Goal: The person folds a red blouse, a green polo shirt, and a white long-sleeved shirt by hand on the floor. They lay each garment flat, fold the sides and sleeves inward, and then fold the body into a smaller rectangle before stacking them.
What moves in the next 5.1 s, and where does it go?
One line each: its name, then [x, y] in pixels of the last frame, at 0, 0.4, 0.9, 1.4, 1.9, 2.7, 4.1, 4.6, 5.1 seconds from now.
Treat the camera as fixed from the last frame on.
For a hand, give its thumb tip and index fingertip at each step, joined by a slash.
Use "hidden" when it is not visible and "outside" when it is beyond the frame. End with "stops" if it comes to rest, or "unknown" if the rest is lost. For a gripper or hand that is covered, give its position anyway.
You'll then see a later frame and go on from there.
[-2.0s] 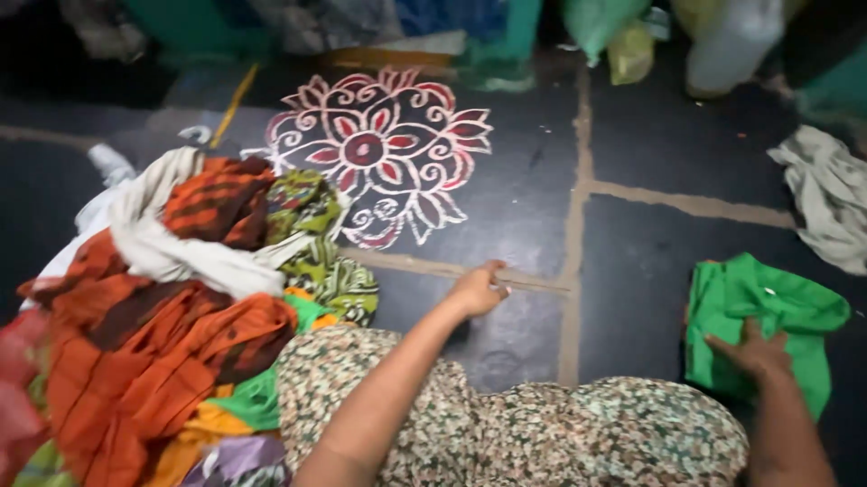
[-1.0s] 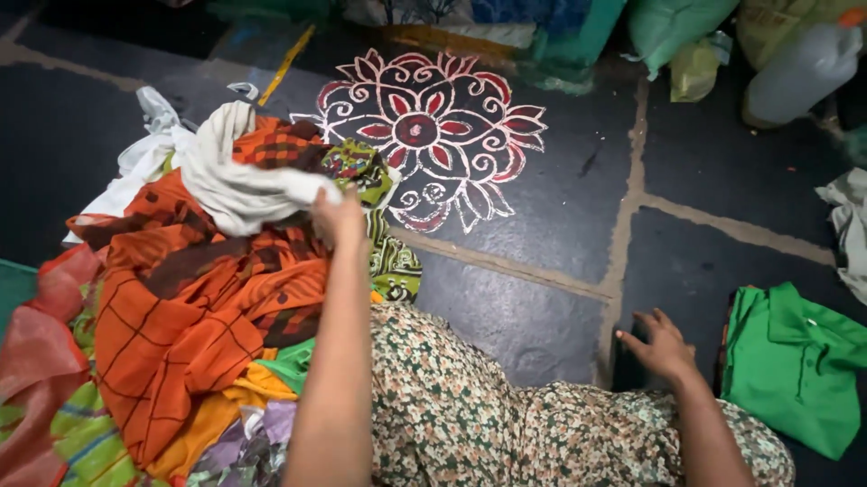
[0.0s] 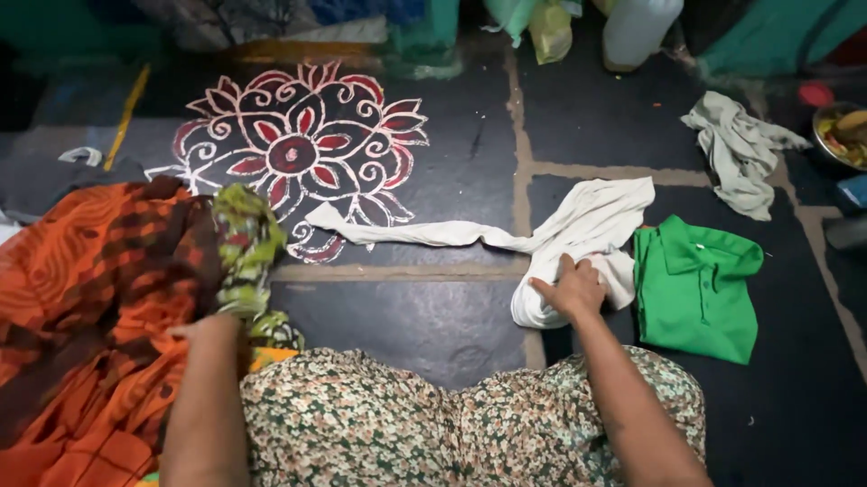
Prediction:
white long-sleeved shirt: [583, 241] [487, 260] [482, 265] [466, 213] [442, 218] [413, 257] [433, 227] [467, 211] outside
left hand: [316, 281]/[306, 278] [387, 287]/[373, 274] [479, 305]/[455, 291] [328, 198]/[334, 201] [233, 205]/[267, 186] [241, 217]/[249, 212] [188, 210]/[172, 186] [218, 98]/[204, 62] [153, 3]/outside
right hand: [532, 285]/[565, 256] [526, 326]/[504, 303] [490, 317]/[502, 305] [623, 234]/[619, 242] [681, 144]/[683, 141] [558, 279]/[565, 275] [761, 218]/[757, 216] [727, 96]/[714, 83] unknown

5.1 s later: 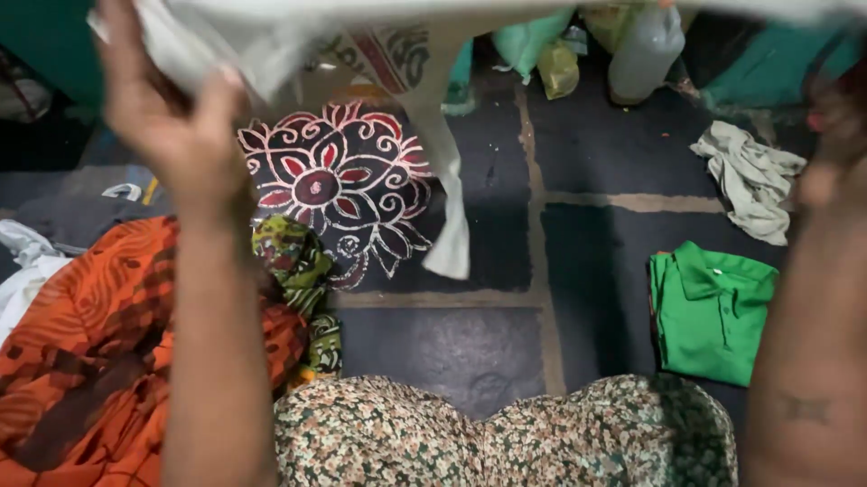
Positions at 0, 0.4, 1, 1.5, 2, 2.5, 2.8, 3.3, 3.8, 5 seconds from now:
white long-sleeved shirt: [406, 27] [443, 235] [415, 275] [412, 267] [421, 274] [452, 272] [452, 271] [431, 265] [424, 259] [400, 276]
left hand: [223, 78]/[156, 7] [327, 312]/[323, 280] [321, 330]/[315, 312] [330, 321]/[314, 308] [332, 321]/[321, 308] [335, 328]/[326, 318] [372, 319]/[363, 299] [526, 299]/[528, 292] [493, 277]/[499, 275] [193, 185]/[202, 178]

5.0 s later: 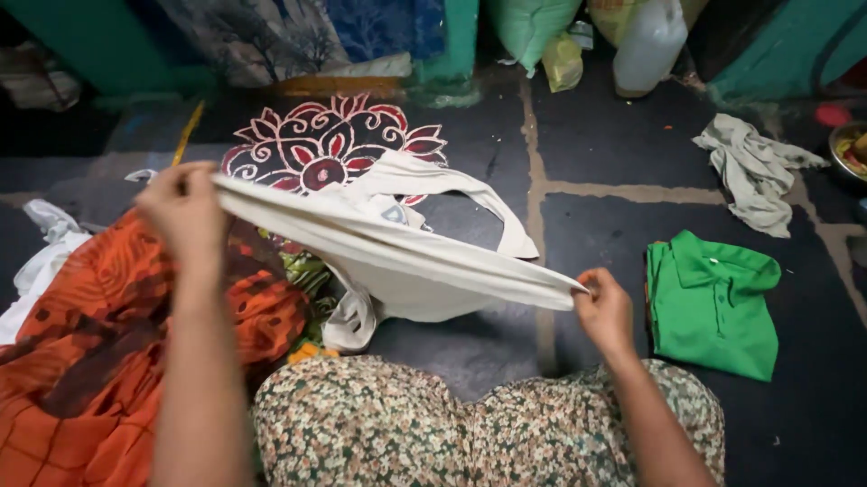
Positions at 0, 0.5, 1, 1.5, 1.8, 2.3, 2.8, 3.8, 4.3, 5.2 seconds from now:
white long-sleeved shirt: [400, 257] [496, 255] [466, 254] [467, 262] [456, 283] [463, 305] [468, 280] [473, 264] [472, 245] [477, 228]
left hand: [197, 163]/[206, 157] [523, 155]/[522, 129] [370, 288]/[342, 284] [325, 308]/[325, 297] [313, 321]/[314, 315] [434, 205]/[438, 204] [367, 99]/[346, 83] [353, 214]/[345, 208] [337, 274]/[319, 235] [379, 297]/[360, 288]
right hand: [574, 290]/[576, 287] [656, 311]/[656, 305] [665, 301]/[678, 293] [672, 322]/[673, 314] [632, 337]/[638, 331] [564, 251]/[566, 230] [599, 198]/[607, 189] [575, 286]/[579, 258] [599, 293]/[605, 276] [616, 300]/[613, 297]

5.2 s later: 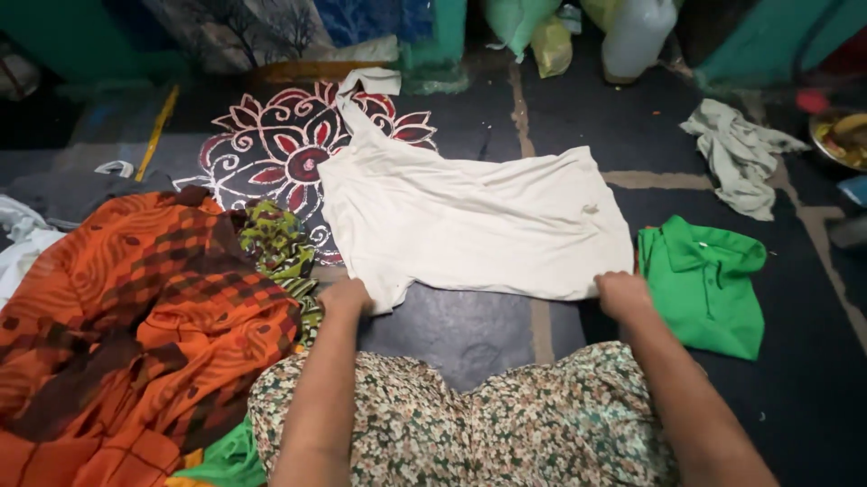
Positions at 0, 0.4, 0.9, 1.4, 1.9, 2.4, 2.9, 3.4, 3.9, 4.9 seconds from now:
white long-sleeved shirt: [467, 223] [469, 230] [473, 214] [467, 218] [464, 234] [464, 237] [466, 235] [466, 236] [464, 236] [454, 239]
left hand: [371, 297]/[352, 289] [358, 307]/[349, 293] [365, 245]/[355, 242] [351, 242]/[353, 248] [360, 316]/[360, 312] [349, 330]/[347, 327] [342, 325]/[335, 309] [356, 295]/[357, 294] [367, 295]/[346, 301] [280, 274]/[277, 270]
right hand: [608, 290]/[605, 288] [622, 282]/[617, 276] [627, 279]/[627, 270] [635, 275]/[638, 269] [637, 291]/[631, 281] [637, 294]/[631, 283] [636, 299]/[632, 289] [641, 300]/[634, 289] [644, 301]/[639, 289] [659, 281]/[657, 270]

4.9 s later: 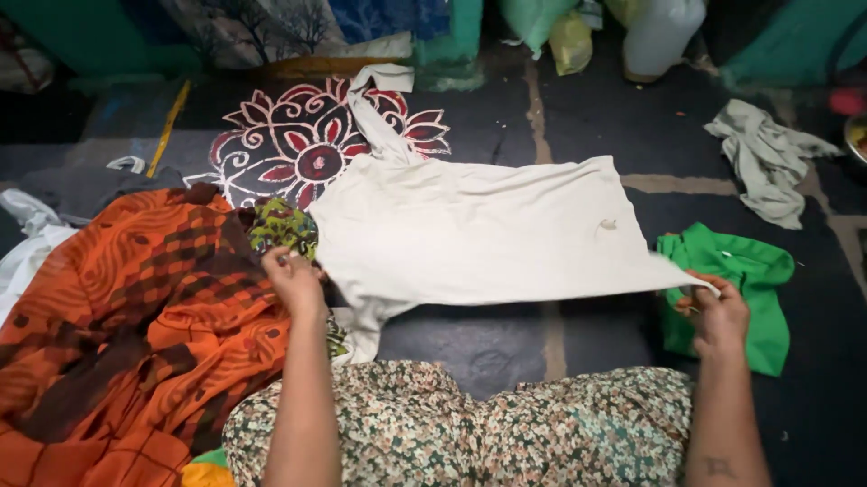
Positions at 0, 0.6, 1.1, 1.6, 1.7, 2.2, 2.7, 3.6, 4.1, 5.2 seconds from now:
white long-sleeved shirt: [474, 233] [482, 236] [487, 256] [514, 87] [528, 26] [525, 186] [511, 255] [499, 246] [484, 236] [489, 227]
left hand: [297, 259]/[294, 255] [385, 290]/[382, 287] [253, 285]/[267, 262] outside outside [302, 271]/[304, 248] [377, 279]/[376, 267] [324, 345]/[325, 338] [350, 304]/[358, 292] [332, 242]/[331, 235]
right hand: [688, 288]/[686, 277] [699, 290]/[702, 284] [803, 276]/[809, 277] outside outside [730, 270]/[737, 255] [682, 341]/[675, 334] [672, 342]/[668, 335] [665, 336]/[668, 327] [667, 250]/[668, 254]

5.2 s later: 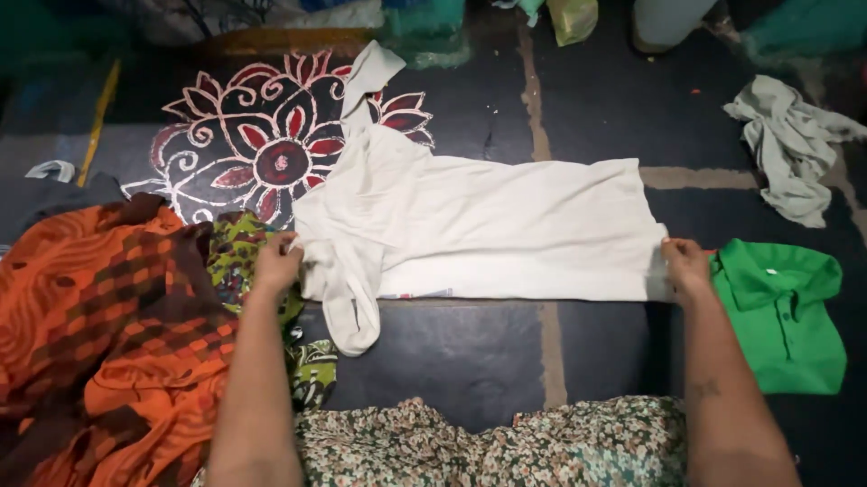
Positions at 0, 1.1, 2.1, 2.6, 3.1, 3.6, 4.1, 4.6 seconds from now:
left hand: [304, 255]/[303, 246] [368, 301]/[367, 294] [368, 291]/[372, 278] [379, 268]/[370, 251] [366, 265]/[369, 256] [355, 263]/[360, 252] [364, 271]/[371, 266] [366, 274]/[369, 270]
right hand: [664, 240]/[665, 244] [543, 319]/[548, 308] [543, 268]/[528, 273] [496, 316]/[500, 299] [635, 269]/[615, 264] [630, 255]/[630, 245] [654, 286]/[646, 280] [652, 268]/[654, 258]

